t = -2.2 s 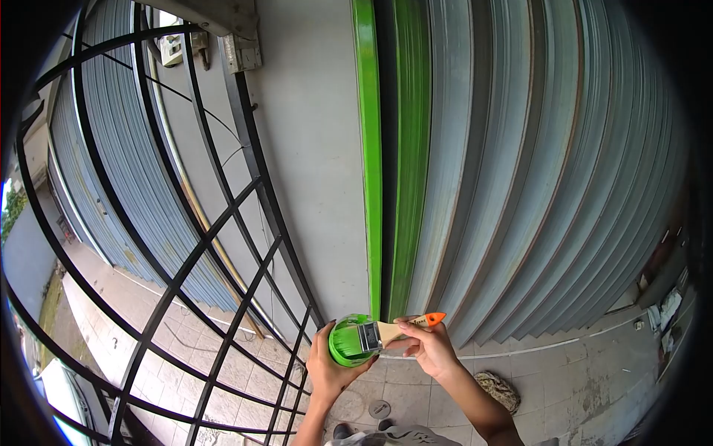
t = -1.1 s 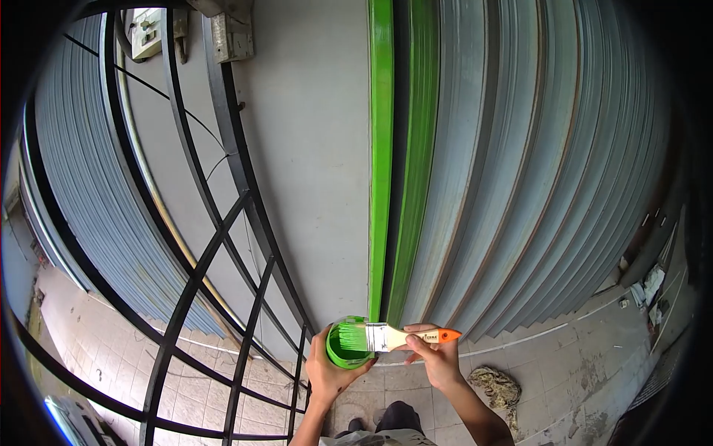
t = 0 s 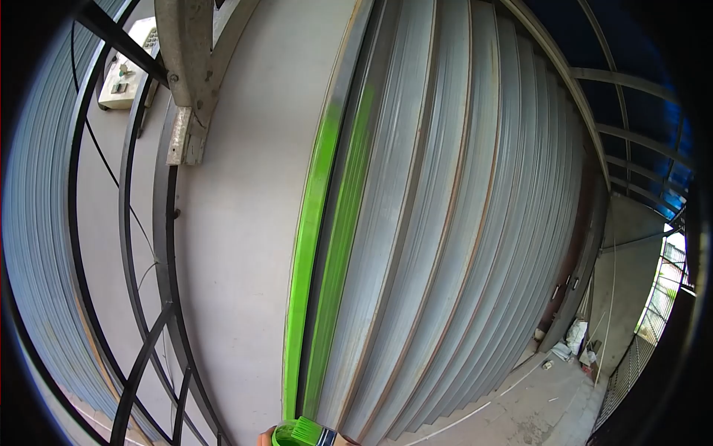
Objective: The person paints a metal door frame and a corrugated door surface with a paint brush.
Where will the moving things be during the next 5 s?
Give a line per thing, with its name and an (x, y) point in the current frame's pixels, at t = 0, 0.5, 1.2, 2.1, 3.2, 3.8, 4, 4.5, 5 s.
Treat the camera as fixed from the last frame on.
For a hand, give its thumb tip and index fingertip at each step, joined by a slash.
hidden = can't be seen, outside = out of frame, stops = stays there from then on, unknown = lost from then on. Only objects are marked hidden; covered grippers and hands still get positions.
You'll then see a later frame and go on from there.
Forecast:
small container of green paint: (292, 436) (278, 437) outside outside outside outside outside outside outside
paint brush with orange-tipped handle: (326, 438) (339, 389) (327, 303) (304, 390) (313, 378) (311, 362) (328, 270) (318, 331) (330, 255)
left hand: outside/(278, 430) outside/(265, 427) outside/(257, 444) outside outside outside outside outside outside/(262, 444)
right hand: outside/(341, 444) (344, 400)/(354, 391) (330, 317)/(320, 307) (309, 396)/(299, 392) (314, 385)/(310, 384) (315, 365)/(302, 361) (331, 276)/(320, 270) (326, 330)/(311, 329) (342, 265)/(323, 262)

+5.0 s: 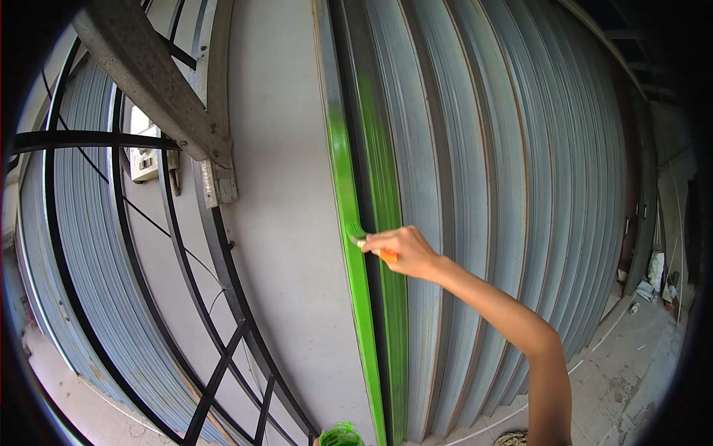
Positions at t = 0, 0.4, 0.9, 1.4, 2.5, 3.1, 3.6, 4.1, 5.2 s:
small container of green paint: (340, 437) (339, 435) (338, 436) (338, 444) outside outside outside outside outside
paint brush with orange-tipped handle: (370, 244) (365, 163) (373, 255) (380, 304) (380, 333) (381, 407) (382, 388) (446, 438) outside
left hand: outside/(337, 433) outside/(334, 434) outside/(334, 432) outside/(333, 434) outside outside outside outside outside
right hand: (384, 251)/(364, 252) (370, 168)/(356, 166) (385, 249)/(366, 254) (388, 303)/(372, 308) (382, 338)/(374, 335) (382, 408)/(381, 406) (381, 394)/(377, 390) (440, 441)/(446, 435) outside

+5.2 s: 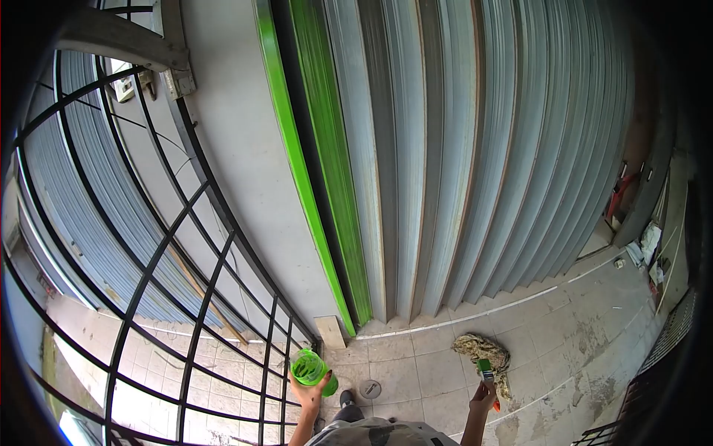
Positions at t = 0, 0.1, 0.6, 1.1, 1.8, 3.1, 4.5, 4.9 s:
small container of green paint: (309, 369) (308, 374) (307, 381) (315, 386) (322, 383) (334, 333) (310, 305) (310, 299)
paint brush with orange-tipped handle: (489, 382) (486, 378) (474, 376) (478, 372) (476, 381) (356, 316) (315, 296) (318, 282)
left hand: (330, 374)/(302, 364) (330, 378)/(302, 369) (330, 386)/(301, 375) (338, 391)/(309, 380) (345, 390)/(316, 377) (354, 347)/(320, 315) (325, 319)/(302, 284) (326, 313)/(301, 281)
right hand: (488, 381)/(492, 379) (485, 377)/(488, 374) (474, 375)/(477, 372) (477, 373)/(477, 371) (477, 380)/(478, 381) (348, 327)/(346, 310) (303, 308)/(310, 295) (307, 293)/(314, 280)

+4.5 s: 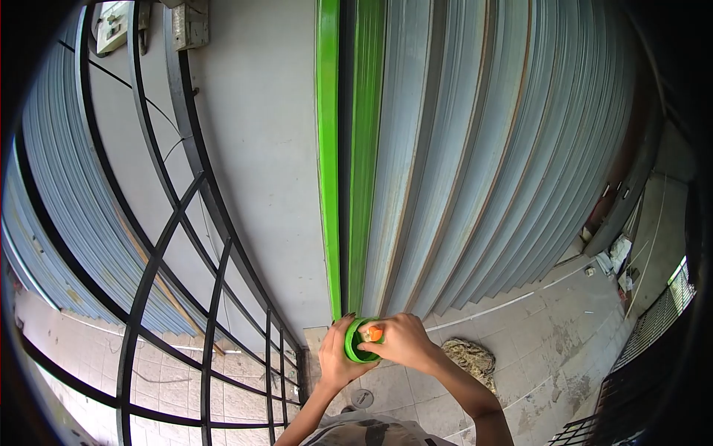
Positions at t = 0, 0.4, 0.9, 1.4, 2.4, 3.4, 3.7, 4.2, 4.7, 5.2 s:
small container of green paint: (361, 341) (359, 334) (363, 326) (377, 300) (375, 241) (370, 241) stops
paint brush with orange-tipped handle: (372, 332) (388, 319) (402, 317) (408, 308) (393, 100) (397, 49) (392, 112) (404, 53) (413, 25) (399, 71)
left hand: (378, 354)/(352, 318) (378, 348)/(347, 313) (379, 342)/(348, 309) (393, 316)/(361, 284) (388, 257)/(364, 233) (378, 259)/(366, 233) stops
right hand: (360, 348)/(364, 331) (376, 334)/(380, 317) (395, 323)/(391, 312) (408, 310)/(398, 295) (408, 105)/(400, 97) (409, 56)/(403, 54) (395, 112)/(395, 108) (414, 60)/(410, 58) (426, 34)/(418, 31) (411, 73)/(403, 70)

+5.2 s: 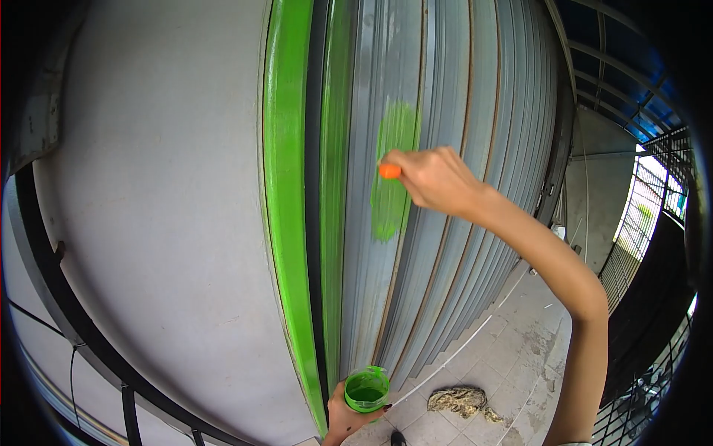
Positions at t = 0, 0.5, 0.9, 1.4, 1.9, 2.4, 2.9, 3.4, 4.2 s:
paint brush with orange-tipped handle: (389, 167) (377, 269) (387, 69) (364, 121) (360, 241) (361, 233) (383, 84) (409, 115) (416, 144)
right hand: (408, 169)/(398, 166) (381, 256)/(378, 253) (400, 87)/(390, 82) (395, 122)/(371, 116) (375, 222)/(368, 224) (368, 230)/(366, 229) (397, 98)/(385, 95) (429, 122)/(415, 121) (423, 156)/(415, 152)

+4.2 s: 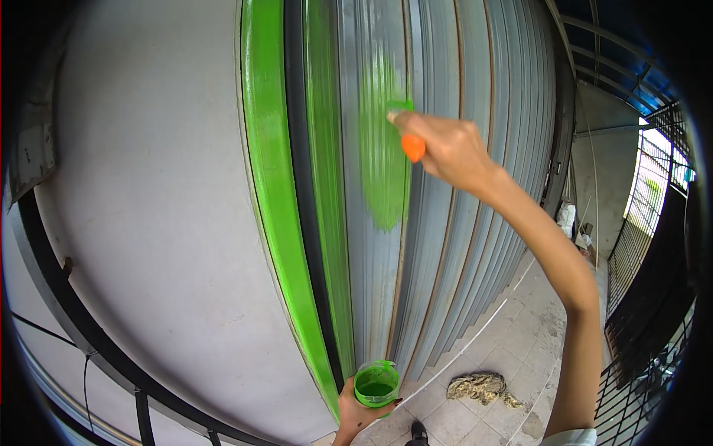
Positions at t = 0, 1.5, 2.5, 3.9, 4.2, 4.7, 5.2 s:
paint brush with orange-tipped handle: (404, 129) (392, 376) (393, 398) (403, 365) (400, 381) (400, 389) (363, 212)
left hand: (394, 401)/(369, 377) (387, 398)/(349, 370) (383, 394)/(352, 372) (384, 392)/(352, 370) (388, 396)/(356, 371) (390, 396)/(352, 371) (392, 400)/(358, 376)
right hand: (413, 141)/(405, 137) (391, 386)/(382, 376) (395, 400)/(380, 393) (405, 363)/(403, 358) (402, 386)/(397, 375) (404, 392)/(396, 383) (382, 208)/(369, 203)

